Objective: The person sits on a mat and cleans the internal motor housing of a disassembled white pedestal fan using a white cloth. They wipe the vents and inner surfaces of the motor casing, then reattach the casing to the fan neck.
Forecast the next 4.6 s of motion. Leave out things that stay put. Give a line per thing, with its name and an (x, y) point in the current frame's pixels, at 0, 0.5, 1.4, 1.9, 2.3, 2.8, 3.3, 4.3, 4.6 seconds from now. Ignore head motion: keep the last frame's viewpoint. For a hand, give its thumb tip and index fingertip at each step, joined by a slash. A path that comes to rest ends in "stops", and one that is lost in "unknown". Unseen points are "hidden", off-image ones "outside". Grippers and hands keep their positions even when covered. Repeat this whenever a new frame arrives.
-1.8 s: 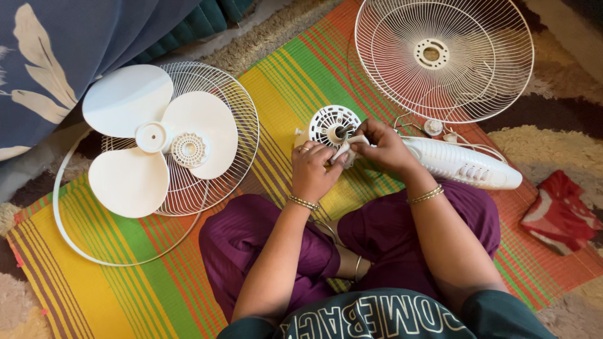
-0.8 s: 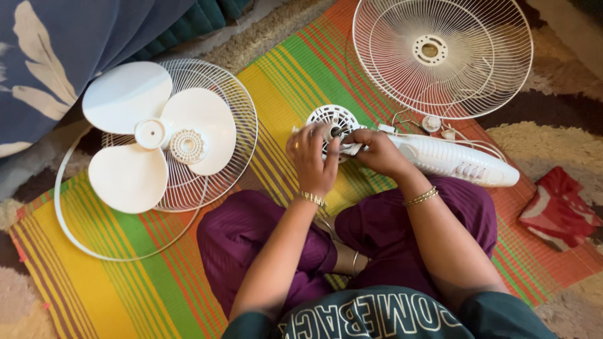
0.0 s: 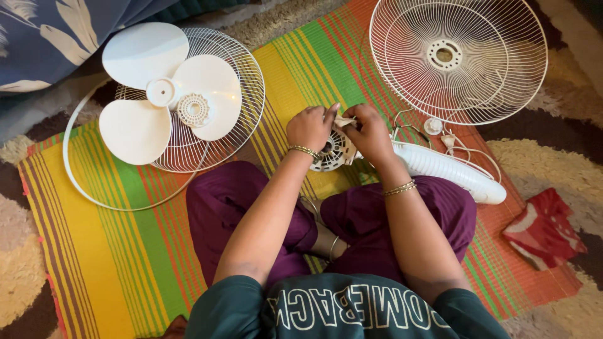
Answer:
white fan motor housing with attached neck and base: (333, 149) (326, 142) (328, 134) (332, 128) (333, 126) (332, 126) (331, 122) stops
small white cloth: (343, 121) (350, 133) (349, 135) (356, 128) (356, 127) (352, 133) (346, 139) (354, 126) (337, 138)
left hand: (338, 105)/(322, 122) (332, 100)/(316, 119) (333, 93)/(319, 109) (336, 88)/(322, 102) (332, 85)/(325, 98) (332, 83)/(326, 94) (321, 73)/(322, 87) stops
right hand: (343, 128)/(349, 117) (349, 137)/(352, 128) (349, 137)/(357, 129) (354, 131)/(361, 123) (354, 129)/(360, 122) (350, 137)/(356, 128) (341, 145)/(346, 135) (353, 131)/(359, 122) (333, 141)/(338, 132)

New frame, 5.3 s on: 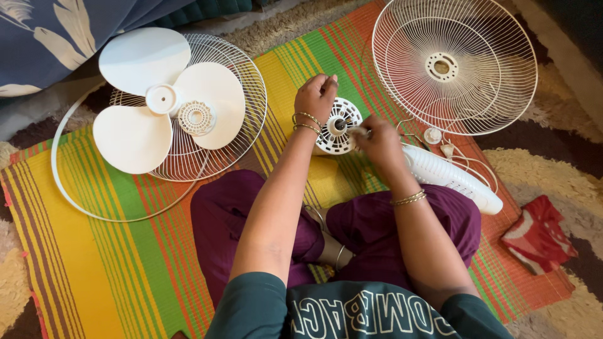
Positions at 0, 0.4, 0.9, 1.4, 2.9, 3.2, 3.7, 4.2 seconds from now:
small white cloth: (357, 132) (340, 145) (341, 145) (360, 134) (353, 131) stops
right hand: (354, 135)/(363, 131) (339, 148)/(343, 140) (342, 145)/(347, 137) (357, 133)/(366, 127) (342, 131)/(348, 124) stops

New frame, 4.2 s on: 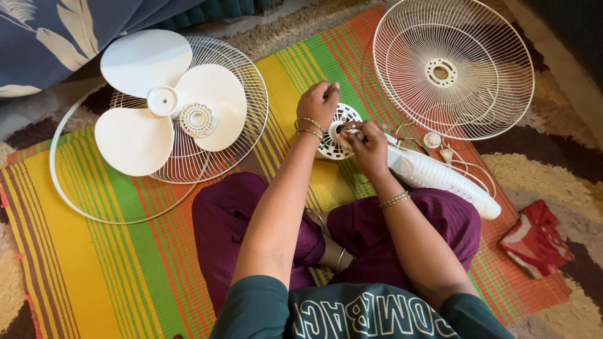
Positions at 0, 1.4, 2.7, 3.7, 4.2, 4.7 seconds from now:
white fan motor housing with attached neck and base: (338, 131) (339, 133) (343, 139) (343, 138) (346, 143) (348, 144)
small white cloth: (353, 133) (362, 127) (356, 134) (357, 134) (364, 129) (358, 119)
left hand: (337, 85)/(332, 96) (337, 87)/(332, 99) (336, 139)/(332, 137) stops
right hand: (343, 134)/(347, 128) (358, 126)/(362, 119) (360, 140)/(362, 130) (360, 140)/(362, 129) (362, 130)/(364, 125) (355, 120)/(357, 114)

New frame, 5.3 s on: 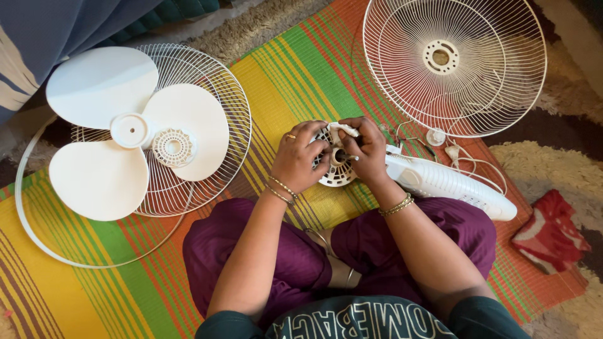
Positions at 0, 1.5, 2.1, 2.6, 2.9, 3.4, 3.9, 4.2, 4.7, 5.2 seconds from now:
small white cloth: (342, 130) (343, 131) (340, 131) (301, 120) (322, 129) (308, 141) (308, 143) (306, 153) stops
left hand: (327, 157)/(322, 153) (331, 157)/(323, 153) (333, 148)/(322, 125) (300, 126)/(293, 123) (311, 140)/(323, 127) (309, 155)/(313, 147) (305, 156)/(312, 150) (298, 163)/(306, 155) (311, 156)/(310, 149) (313, 155)/(307, 151)
right hand: (343, 131)/(344, 124) (342, 132)/(344, 125) (340, 137)/(345, 127) (345, 131)/(353, 115) (342, 133)/(343, 125) stops

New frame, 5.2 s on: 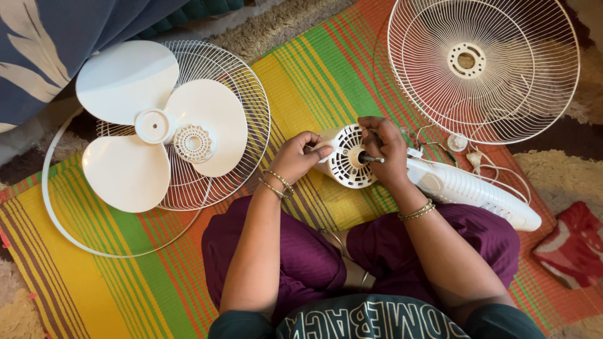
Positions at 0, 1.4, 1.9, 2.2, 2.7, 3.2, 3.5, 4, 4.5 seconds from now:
small white cloth: (323, 148) (338, 155) (341, 146) (331, 147) (329, 125) (341, 129) (353, 134) (371, 129) (370, 125)
left hand: (332, 151)/(325, 147) (339, 159)/(338, 153) (346, 149)/(343, 142) (337, 151)/(335, 143) (329, 125)/(329, 119) (348, 133)/(347, 118) (344, 145)/(358, 119) (358, 144)/(362, 122) (351, 140)/(345, 119)
right hand: (366, 130)/(365, 125) (364, 131)/(363, 126) (363, 132)/(362, 126) (364, 131)/(364, 124) (364, 131)/(364, 124) (354, 140)/(360, 126) (354, 143)/(360, 126) (365, 137)/(371, 130) (367, 132)/(373, 123)

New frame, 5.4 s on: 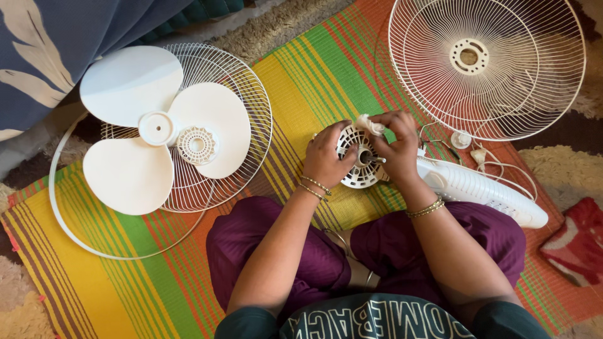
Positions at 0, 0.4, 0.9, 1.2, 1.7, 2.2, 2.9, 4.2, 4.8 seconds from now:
white fan motor housing with attached neck and base: (362, 156) (362, 155) (362, 155) (361, 155) (360, 155) (359, 155) (357, 155) (349, 141) (354, 145)
small white cloth: (368, 124) (375, 134) (372, 138) (373, 134) (373, 133) (377, 125) (379, 134) hidden (336, 185)
left hand: (356, 146)/(349, 121) (350, 143)/(349, 123) (345, 136)/(350, 123) (337, 129)/(349, 123) (334, 127)/(348, 123) (332, 128)/(348, 123) (329, 126)/(347, 124) (330, 118)/(340, 117) (322, 118)/(339, 115)
right hand: (369, 135)/(374, 121) (377, 139)/(380, 129) (374, 144)/(377, 133) (373, 139)/(378, 130) (374, 139)/(380, 132) (376, 133)/(384, 127) (380, 139)/(386, 133) (335, 166)/(331, 159) (343, 192)/(336, 182)

